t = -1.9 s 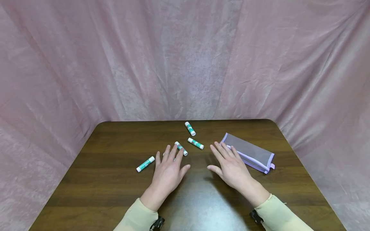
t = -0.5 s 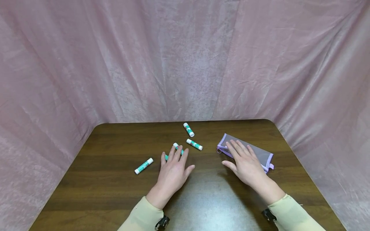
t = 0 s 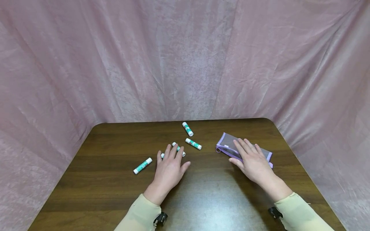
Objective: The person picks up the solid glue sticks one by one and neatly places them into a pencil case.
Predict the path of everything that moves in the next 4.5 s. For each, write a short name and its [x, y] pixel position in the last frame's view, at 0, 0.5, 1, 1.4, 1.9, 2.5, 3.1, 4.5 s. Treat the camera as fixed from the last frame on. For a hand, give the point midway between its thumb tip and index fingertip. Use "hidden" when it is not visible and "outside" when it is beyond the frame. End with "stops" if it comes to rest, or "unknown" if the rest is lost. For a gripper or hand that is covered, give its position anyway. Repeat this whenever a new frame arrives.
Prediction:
purple mesh pencil case: [244, 151] [244, 151] [244, 151] [244, 151] [244, 152] [243, 153] [239, 154] [229, 156]
left hand: [185, 155] [177, 154] [168, 156] [161, 158] [153, 160] [144, 163] [142, 167] [138, 172]
right hand: [230, 150] [238, 149] [241, 150] [243, 152] [246, 153] [247, 156] [245, 160] [227, 163]

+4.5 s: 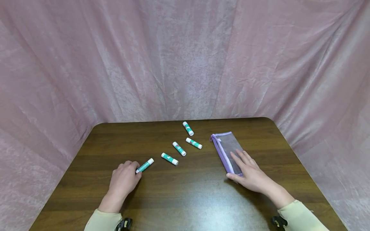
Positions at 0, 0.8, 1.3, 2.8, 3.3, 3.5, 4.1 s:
green and white glue stick: [145, 166] [145, 166] [152, 160] [197, 159] [206, 159] [210, 160] [217, 161]
left hand: [139, 171] [139, 171] [147, 166] [190, 163] [198, 163] [202, 163] [208, 163]
right hand: [227, 162] [223, 162] [226, 159] [225, 153] stops

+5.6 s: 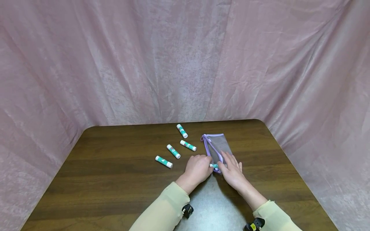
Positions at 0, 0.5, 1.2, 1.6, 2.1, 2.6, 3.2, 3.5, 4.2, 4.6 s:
left hand: [209, 166] [209, 166] [207, 165] [208, 165] [207, 164] [207, 164] [207, 164] [210, 163] [210, 161] [204, 158]
right hand: [218, 155] [219, 155] [223, 162] [220, 161] [220, 160] stops

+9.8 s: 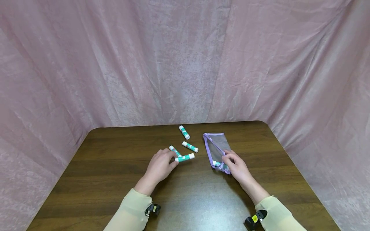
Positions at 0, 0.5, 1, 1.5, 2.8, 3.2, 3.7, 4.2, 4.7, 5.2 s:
green and white glue stick: [185, 158] [195, 158] [202, 157] [207, 157] [219, 161] [221, 163] stops
left hand: [176, 161] [186, 161] [193, 160] [198, 160] [209, 161] [212, 161] [214, 162] stops

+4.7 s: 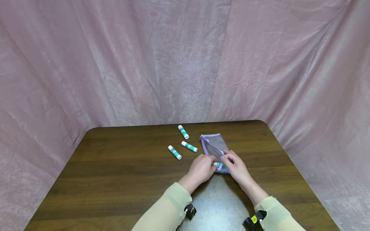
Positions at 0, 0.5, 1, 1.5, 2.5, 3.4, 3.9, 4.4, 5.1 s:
left hand: [213, 165] [213, 163] [214, 162] [210, 160] [195, 152] [178, 148] [175, 149] [172, 151] [168, 153]

